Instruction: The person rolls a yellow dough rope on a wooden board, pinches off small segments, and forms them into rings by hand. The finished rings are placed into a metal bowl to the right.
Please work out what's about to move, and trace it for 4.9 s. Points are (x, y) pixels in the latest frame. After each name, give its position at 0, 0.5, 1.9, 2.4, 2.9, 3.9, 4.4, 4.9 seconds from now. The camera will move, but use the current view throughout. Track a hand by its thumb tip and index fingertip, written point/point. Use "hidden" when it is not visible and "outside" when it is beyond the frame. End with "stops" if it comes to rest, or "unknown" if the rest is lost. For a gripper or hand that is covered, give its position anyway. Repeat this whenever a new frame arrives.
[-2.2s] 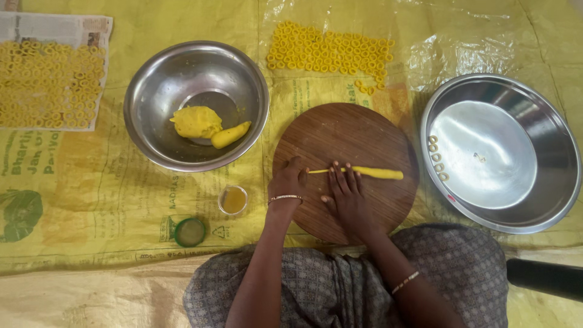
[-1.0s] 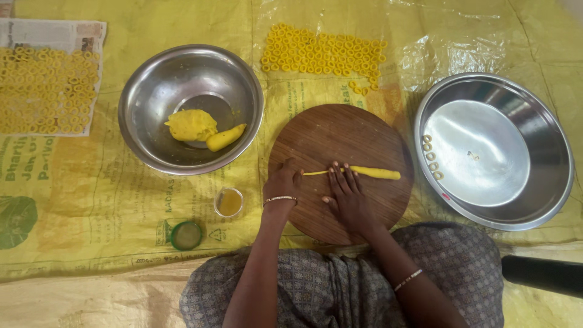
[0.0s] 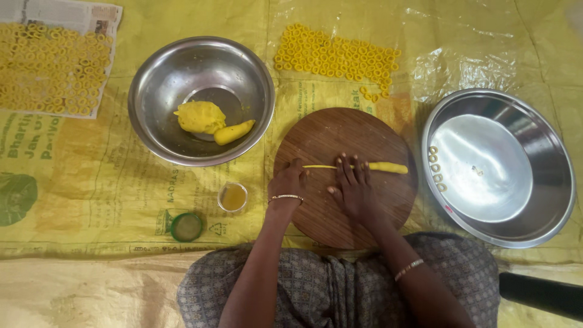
yellow dough rope: (357, 167) (360, 163) (364, 173) (363, 165) (363, 163) stops
right hand: (330, 188)/(340, 160) (332, 175)/(342, 149) (336, 199)/(348, 172) (351, 180)/(355, 156) (339, 183)/(350, 156) (343, 171)/(356, 146) stops

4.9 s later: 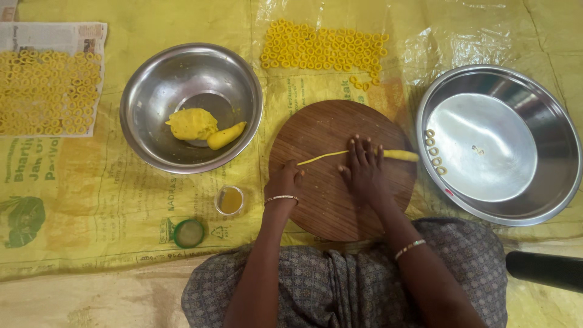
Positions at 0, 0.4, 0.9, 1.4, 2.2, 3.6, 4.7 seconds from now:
left hand: (302, 172)/(297, 165) (303, 170)/(297, 162) (302, 172)/(296, 164) (300, 172)/(295, 165) (302, 173)/(295, 166) (294, 166)/(294, 154) (320, 162)/(319, 165)
right hand: (341, 167)/(353, 141) (342, 184)/(354, 156) (343, 185)/(357, 158) (343, 183)/(359, 155) (343, 172)/(362, 145) (378, 162)/(374, 150) (326, 177)/(328, 168)

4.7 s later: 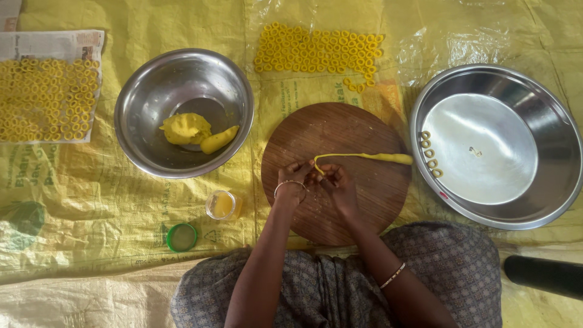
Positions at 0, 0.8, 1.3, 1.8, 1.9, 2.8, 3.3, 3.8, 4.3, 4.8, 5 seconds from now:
yellow dough rope: (360, 156) (362, 156) (365, 157) (375, 159) (375, 159) (371, 158) (365, 157) stops
small yellow dough ring: hidden hidden (319, 169) (317, 170) (317, 170) (303, 169) (296, 169) (295, 170) (296, 171) (298, 166) (296, 164)
left hand: (313, 161)/(313, 164) (315, 162)/(312, 159) (317, 163)/(316, 162) (317, 163)/(316, 163) (316, 165)/(317, 163) (305, 161)/(304, 157) (296, 162)/(297, 158) (296, 163)/(294, 161) (294, 167)/(294, 165) (291, 164)/(294, 154) (288, 174)/(292, 156)
right hand: (318, 176)/(321, 168) (328, 166)/(329, 160) (325, 169)/(322, 167) (324, 172)/(321, 165) (323, 171)/(322, 165) (319, 175)/(315, 168) (319, 172)/(315, 166) (332, 173)/(326, 162) (348, 173)/(343, 168) stops

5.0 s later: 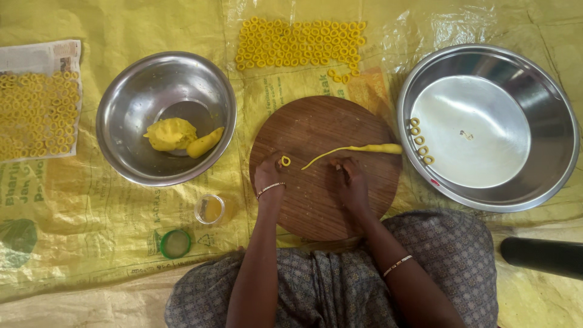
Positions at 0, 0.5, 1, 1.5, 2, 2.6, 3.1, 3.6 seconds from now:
yellow dough rope: (353, 149) (353, 148) (354, 147) (354, 147) (359, 150) (368, 150) stops
left hand: (280, 170)/(282, 152) (309, 169)/(310, 159) (318, 156)/(313, 153) (316, 156)/(317, 157) (321, 152)/(318, 152) (322, 155)/(322, 155) stops
right hand: (338, 167)/(334, 163) (337, 168)/(334, 164) (325, 174)/(327, 159) (331, 163)/(329, 159) (335, 160)/(335, 155) (334, 159)/(331, 156) (330, 159)/(331, 153) (338, 160)/(337, 155)

